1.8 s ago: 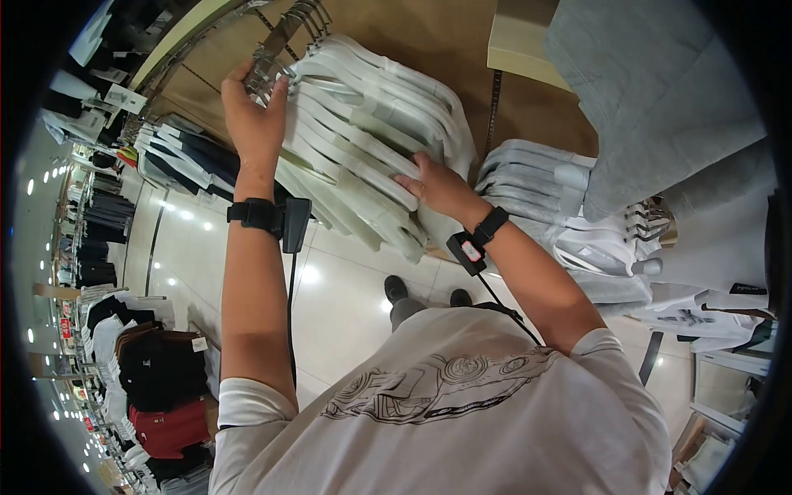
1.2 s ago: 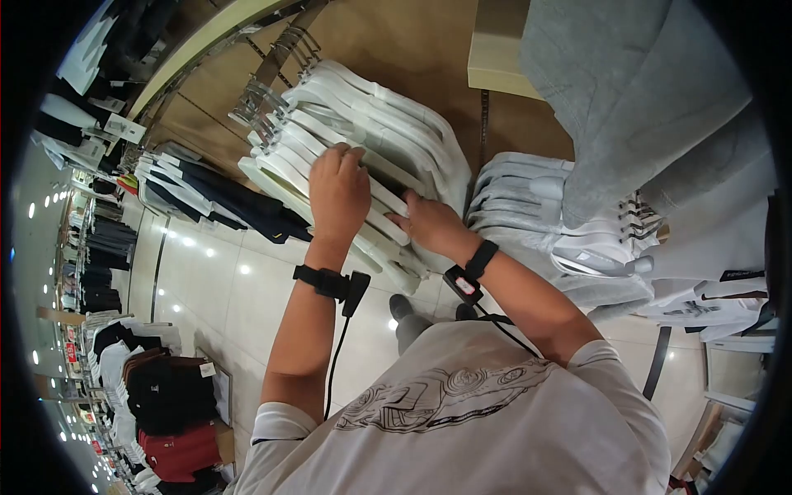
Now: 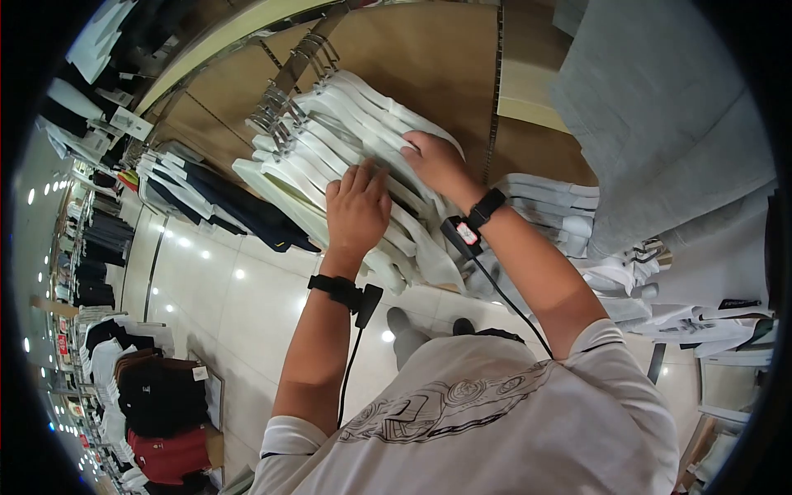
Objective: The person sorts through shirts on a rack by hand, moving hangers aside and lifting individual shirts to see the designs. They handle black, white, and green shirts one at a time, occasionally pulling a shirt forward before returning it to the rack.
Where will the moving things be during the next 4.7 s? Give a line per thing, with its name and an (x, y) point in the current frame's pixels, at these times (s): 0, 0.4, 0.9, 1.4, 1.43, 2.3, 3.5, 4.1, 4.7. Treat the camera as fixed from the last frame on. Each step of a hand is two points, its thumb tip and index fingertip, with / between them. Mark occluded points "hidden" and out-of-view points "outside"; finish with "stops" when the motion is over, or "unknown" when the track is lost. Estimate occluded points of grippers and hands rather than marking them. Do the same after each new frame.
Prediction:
white T-shirt with small chest logo on hanger: (390, 134) (382, 132) (408, 158) (487, 238) (493, 244) (506, 298) (387, 140) (381, 156) (414, 178)
left hand: (384, 193)/(385, 169) (376, 200)/(382, 179) (376, 203)/(380, 180) (385, 180)/(386, 146) (386, 180)/(386, 146) (393, 176)/(371, 148) (378, 193)/(378, 177) (388, 190)/(384, 164) (395, 160)/(394, 134)
right hand: (403, 151)/(406, 139) (402, 165)/(398, 152) (459, 169)/(460, 152) (542, 299)/(551, 288) (548, 304)/(556, 294) (584, 326)/(586, 313) (431, 174)/(430, 156) (427, 223)/(423, 205) (460, 228)/(453, 211)

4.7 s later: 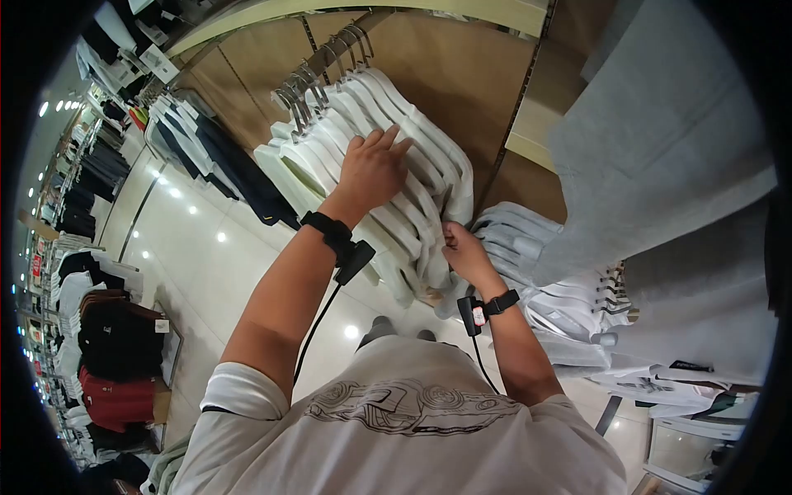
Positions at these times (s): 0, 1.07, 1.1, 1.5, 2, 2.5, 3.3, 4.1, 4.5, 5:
white T-shirt with small chest logo on hanger: (427, 130) (378, 117) (382, 117) (406, 174) (436, 291) (419, 297) (422, 271) (387, 156) (387, 135) (383, 134)
left hand: (401, 165)/(406, 139) (395, 176)/(394, 153) (395, 176)/(394, 152) (394, 175)/(393, 148) (401, 171)/(404, 148) (400, 172)/(400, 152) (405, 175)/(399, 166) (395, 187)/(390, 174) (394, 187)/(392, 168) (338, 48)/(351, 42)
right hand: (446, 243)/(443, 225) (416, 137)/(427, 134) (420, 135)/(431, 132) (474, 219)/(485, 210) (505, 379)/(517, 365) (499, 353)/(512, 336) (492, 316)/(505, 301) (412, 156)/(425, 144) (408, 156)/(421, 143) (409, 157)/(416, 147)

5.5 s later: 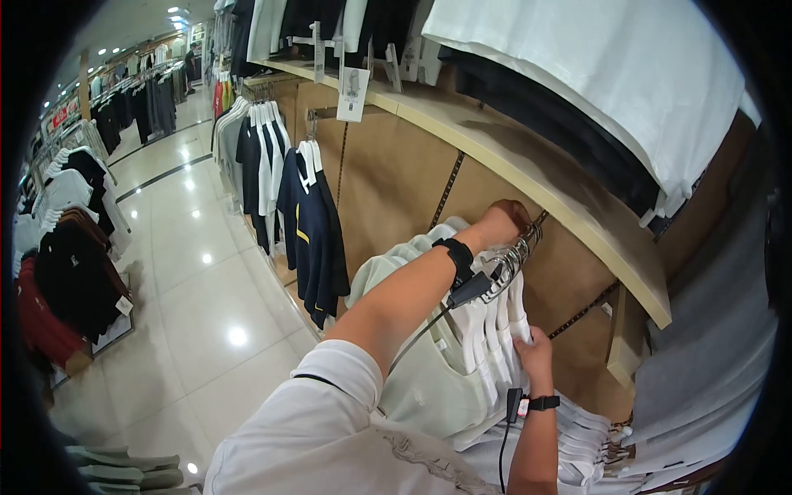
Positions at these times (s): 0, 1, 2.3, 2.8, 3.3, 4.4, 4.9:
left hand: (525, 230)/(526, 225) (464, 266)/(467, 258) (327, 459)/(322, 455) (561, 483)/(582, 469) (557, 453)/(575, 438) (584, 469)/(587, 461) (585, 473)/(586, 457)
right hand: (516, 338)/(521, 329) (484, 345)/(516, 328) outside outside outside (597, 472)/(602, 459) outside/(604, 486)

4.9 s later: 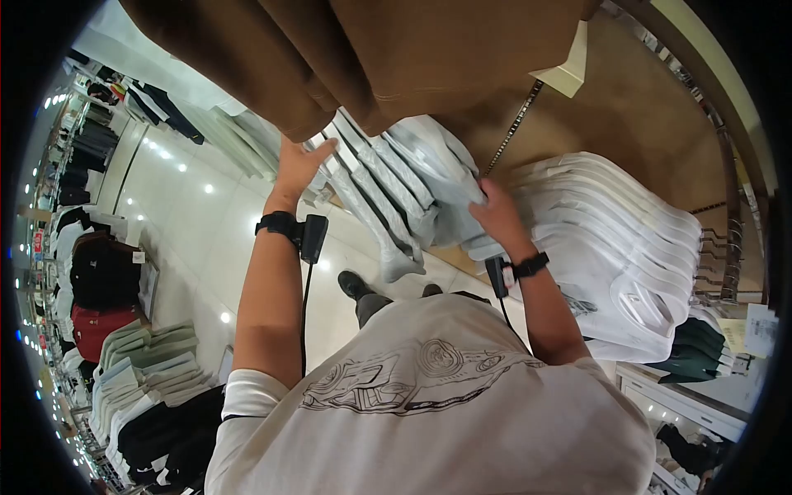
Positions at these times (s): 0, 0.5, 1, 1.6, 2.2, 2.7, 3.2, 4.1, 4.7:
light gray T-shirt on hanger: (439, 179) (507, 250) (560, 297) (564, 290) (498, 265) (394, 201) (377, 198) (384, 184) (385, 175)
light gray T-shirt on hanger: (361, 217) (361, 217) (357, 218) (363, 216) (351, 209) (347, 212) (353, 215) (359, 204) (363, 200)
left hand: (332, 140)/(320, 117) (338, 137)/(324, 121) (331, 150)/(318, 110) (332, 144)/(315, 105) (331, 146)/(317, 105) (334, 144)/(314, 105) (338, 150)/(321, 111) (329, 149)/(299, 114) (326, 149)/(303, 116)
right hand: (470, 205)/(471, 187) (568, 302)/(572, 288) (648, 340)/(654, 324) (688, 374)/(703, 350) (600, 298)/(608, 274) (414, 215)/(421, 197) (388, 211)/(396, 196) (392, 207)/(402, 192) (390, 191)/(396, 182)

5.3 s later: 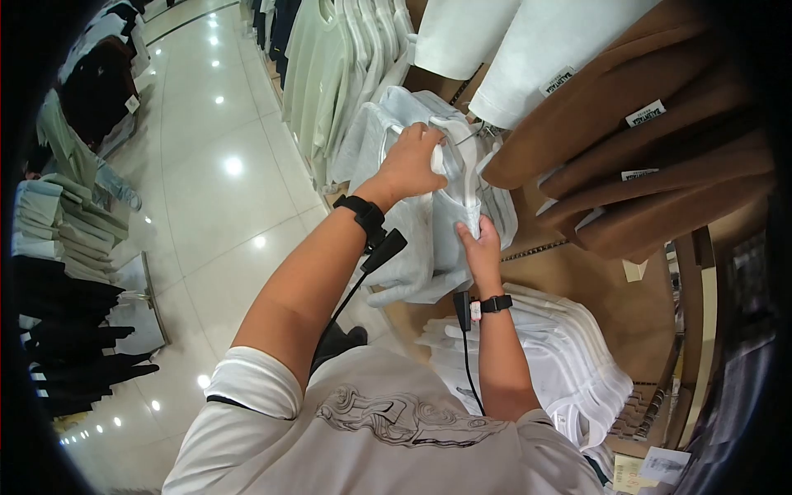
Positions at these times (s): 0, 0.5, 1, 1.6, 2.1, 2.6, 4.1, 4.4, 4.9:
light gray T-shirt on hanger: (453, 223) (459, 215) (453, 212) (439, 238) (471, 242) (443, 226) (431, 240) (431, 240) hidden
light gray T-shirt on hanger: (398, 223) (403, 225) (392, 218) (370, 214) (370, 185) (366, 177) (389, 226) stops
left hand: (438, 178)/(439, 140) (451, 156)/(447, 143) (445, 147)/(446, 140) (433, 143)/(426, 130) (435, 138)/(428, 139) (436, 126)/(431, 112) (451, 184)/(459, 140) (449, 183)/(456, 135) (446, 180)/(457, 134)
right hand: (457, 223)/(461, 217) (452, 226)/(458, 224) (451, 215)/(461, 220) (443, 266)/(450, 265) (470, 255)/(469, 247) (436, 249)/(451, 224) (455, 259)/(459, 243) (457, 262)/(461, 248) (487, 213)/(502, 198)

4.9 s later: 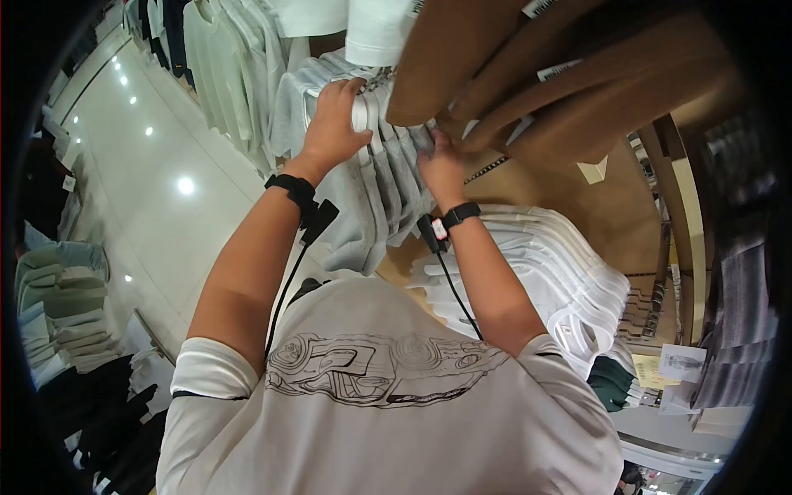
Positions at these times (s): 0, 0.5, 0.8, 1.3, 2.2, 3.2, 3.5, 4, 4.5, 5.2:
light gray T-shirt on hanger: (432, 142) (421, 134) (442, 164) (468, 252) (497, 334) (442, 260) (419, 238) (407, 174) (407, 168) (368, 194)
light gray T-shirt on hanger: (340, 192) (340, 192) (340, 192) (340, 192) (332, 175) (332, 175) (328, 175) (325, 163) (325, 161) (325, 186)
left hand: (366, 130)/(361, 82) (361, 128)/(359, 81) (360, 125)/(358, 79) (365, 122)/(363, 77) (366, 121)/(360, 83) (360, 125)/(362, 81) (359, 121)/(361, 79) (352, 121)/(359, 78) (361, 126)/(361, 80) (365, 128)/(365, 84)
right hand: (423, 147)/(434, 127) (414, 148)/(418, 125) (447, 184)/(451, 161) (501, 289)/(506, 268) (619, 416)/(635, 395) (504, 308)/(509, 293) (450, 269)/(455, 255) (413, 182)/(417, 165) (392, 167)/(402, 151) (379, 215)/(389, 208)

